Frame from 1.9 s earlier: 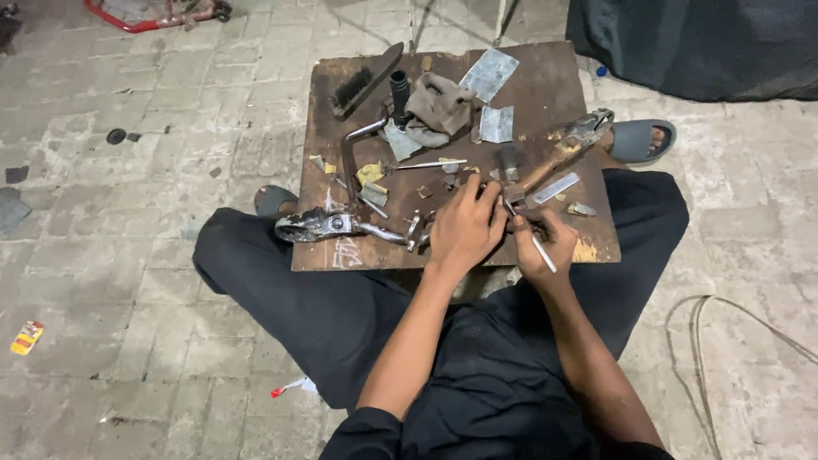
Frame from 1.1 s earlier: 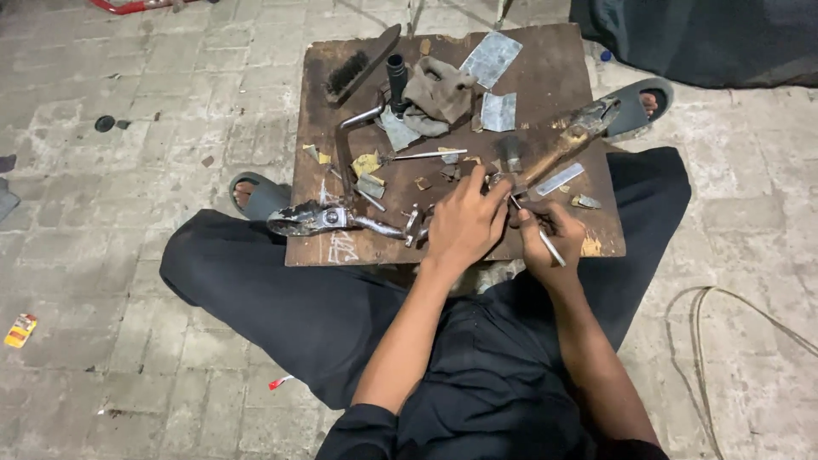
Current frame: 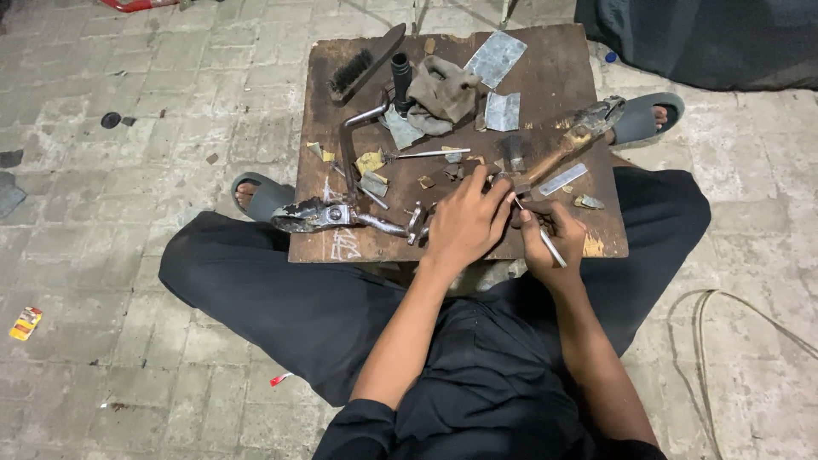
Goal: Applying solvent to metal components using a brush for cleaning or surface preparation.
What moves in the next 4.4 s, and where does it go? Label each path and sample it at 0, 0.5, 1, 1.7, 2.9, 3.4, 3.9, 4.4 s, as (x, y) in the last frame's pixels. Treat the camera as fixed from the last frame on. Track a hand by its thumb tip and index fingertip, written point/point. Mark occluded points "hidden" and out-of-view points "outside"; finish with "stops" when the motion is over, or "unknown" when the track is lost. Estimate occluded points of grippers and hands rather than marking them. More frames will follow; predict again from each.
left hand: (509, 193)/(503, 190) (510, 193)/(502, 189) (508, 192)/(501, 189) (504, 195)/(498, 189) (497, 191)/(493, 185) stops

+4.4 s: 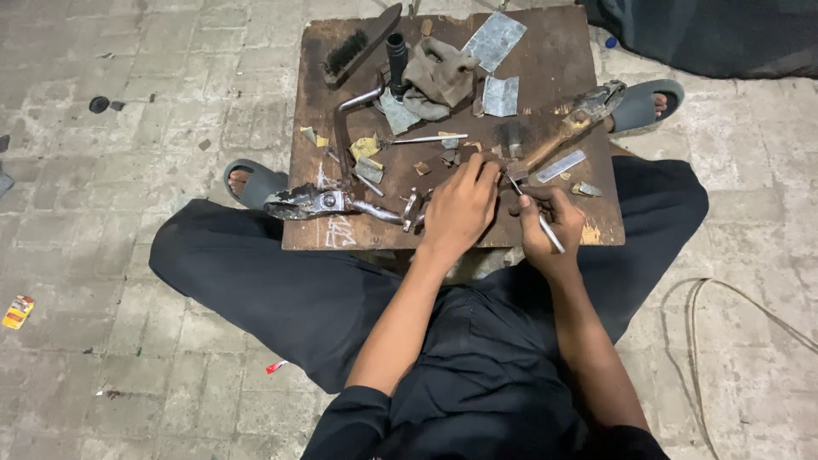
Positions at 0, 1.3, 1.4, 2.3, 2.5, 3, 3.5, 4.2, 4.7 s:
thin metal scraper tool: (538, 216) (533, 218) (533, 216) (532, 216) (533, 216) (535, 217) (539, 215) (521, 224) hidden
right hand: (524, 195)/(521, 197) (515, 194)/(517, 193) (515, 195)/(517, 192) (513, 198)/(517, 191) (515, 195)/(517, 193) (518, 196)/(516, 199) (532, 186)/(523, 204) (504, 196)/(508, 208) (513, 141)/(525, 163)

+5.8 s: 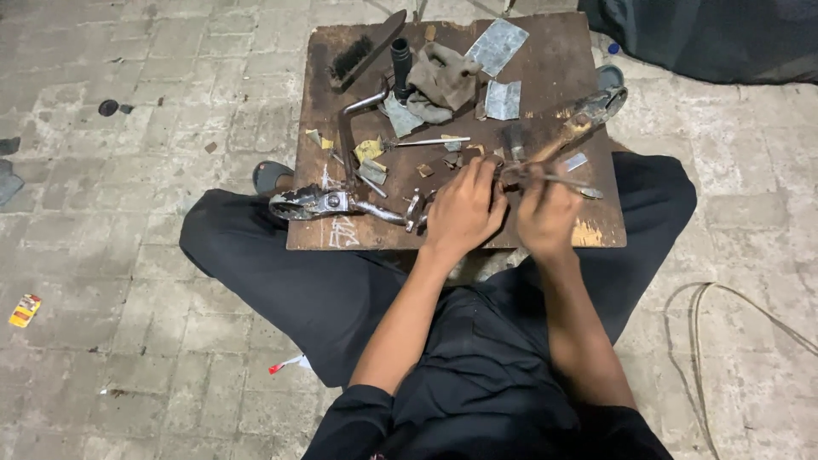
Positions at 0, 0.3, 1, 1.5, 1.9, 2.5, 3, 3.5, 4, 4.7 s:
thin metal scraper tool: (556, 179) (557, 181) (551, 188) (550, 186) (555, 175) (548, 177) (537, 187) (560, 178) (579, 185) (571, 169)
right hand: (534, 163)/(526, 172) (539, 166)/(529, 175) (526, 168)/(523, 178) (524, 169)/(514, 169) (539, 163)/(528, 160) (524, 164)/(515, 165) (511, 174)/(506, 175) (533, 165)/(528, 166) (543, 171)/(535, 171) (550, 147)/(544, 153)

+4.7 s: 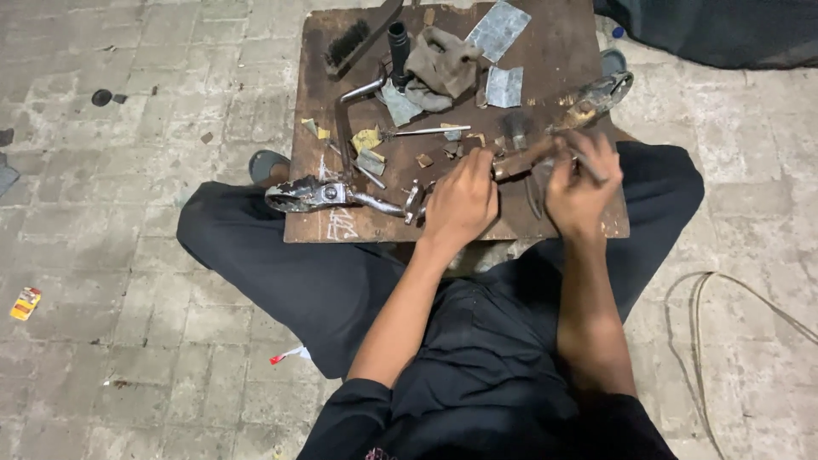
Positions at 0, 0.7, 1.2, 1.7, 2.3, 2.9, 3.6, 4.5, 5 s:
thin metal scraper tool: (579, 157) (605, 166) (570, 169) (610, 172) (599, 177) (562, 205) (560, 211) (542, 205) (524, 192)
right hand: (557, 134)/(550, 140) (572, 142)/(566, 149) (533, 154)/(529, 161) (584, 145)/(570, 150) (565, 161)/(555, 171) (530, 187)/(530, 179) (536, 180)/(539, 184) (533, 180)/(552, 167) (563, 193)/(575, 183)

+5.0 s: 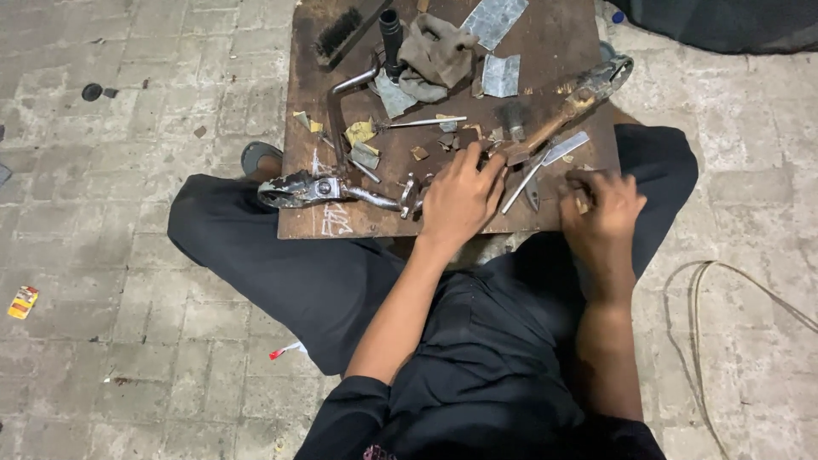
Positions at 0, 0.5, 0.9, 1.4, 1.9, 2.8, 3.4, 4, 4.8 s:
small folded sandpaper scrap: (583, 202) (583, 194) (524, 149) (506, 152) (509, 153) (525, 147) (524, 144) (528, 143) (532, 141)
left hand: (500, 170)/(496, 161) (498, 173)/(497, 160) (496, 169)/(492, 148) (485, 177)/(491, 140) (491, 180)/(495, 143) (489, 177)/(493, 146) (487, 175)/(492, 141) (488, 177)/(491, 145) (491, 176)/(490, 153)
right hand: (562, 187)/(574, 176) (561, 186)/(566, 186) (522, 148)/(522, 145) (504, 162)/(501, 162) (505, 168)/(503, 163) (524, 149)/(531, 155) (522, 150)/(526, 154) (518, 149)/(522, 152) (525, 148)/(528, 150)

